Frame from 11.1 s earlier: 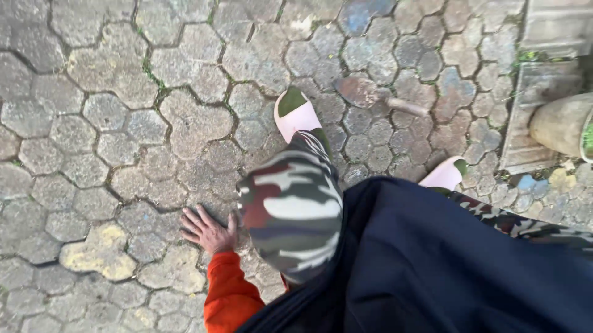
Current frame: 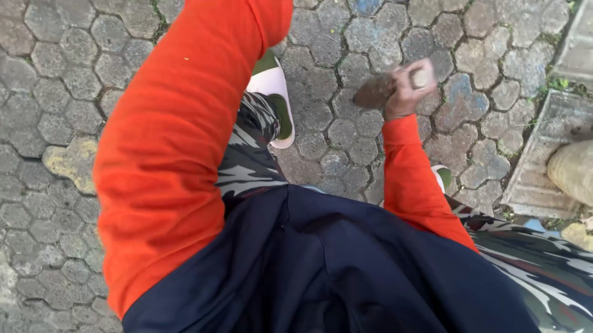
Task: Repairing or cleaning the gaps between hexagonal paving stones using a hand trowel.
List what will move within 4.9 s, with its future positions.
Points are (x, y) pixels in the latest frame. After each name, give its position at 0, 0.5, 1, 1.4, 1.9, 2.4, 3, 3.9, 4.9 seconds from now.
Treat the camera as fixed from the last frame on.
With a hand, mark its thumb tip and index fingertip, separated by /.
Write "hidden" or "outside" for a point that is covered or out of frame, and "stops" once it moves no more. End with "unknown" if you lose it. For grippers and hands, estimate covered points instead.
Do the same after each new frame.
rusty hand trowel with wooden handle: (389, 87) (389, 121) (375, 140) (464, 126) (533, 68) (508, 68) (515, 74) (495, 70) (491, 58)
right hand: (398, 66)/(405, 72) (403, 97)/(409, 105) (400, 116)/(400, 120) (500, 117)/(510, 123) (575, 62)/(566, 67) (543, 71)/(537, 81) (564, 74)/(558, 85) (533, 70)/(533, 78) (514, 54)/(517, 58)

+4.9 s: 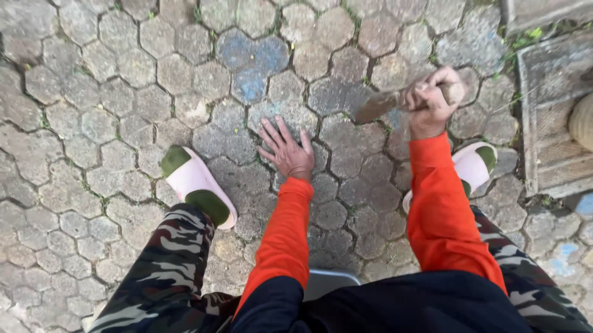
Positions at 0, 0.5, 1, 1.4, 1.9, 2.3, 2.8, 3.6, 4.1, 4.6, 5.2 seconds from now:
rusty hand trowel with wooden handle: (403, 100) (416, 94) (394, 101) (374, 112) (375, 76) (377, 66) (367, 86) (373, 66) (355, 87) (392, 72) (370, 88)
right hand: (426, 87)/(431, 89) (445, 79)/(448, 87) (453, 76)/(454, 80) (422, 89)/(428, 96) (398, 62)/(399, 69) (414, 46)/(419, 55) (394, 48)/(403, 50) (387, 51)/(394, 54) (401, 57)/(401, 68) (433, 62)/(430, 77) (409, 68)/(415, 76)

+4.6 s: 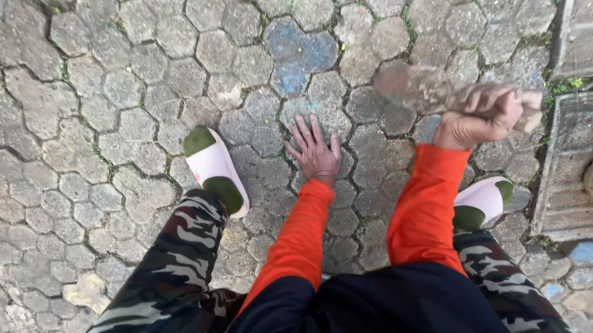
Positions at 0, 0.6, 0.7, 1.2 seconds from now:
rusty hand trowel with wooden handle: (449, 96) (422, 108) (439, 100) (410, 114)
right hand: (496, 96)/(489, 109) (469, 97)/(473, 105) (479, 97)/(477, 108) (451, 95)/(459, 106)

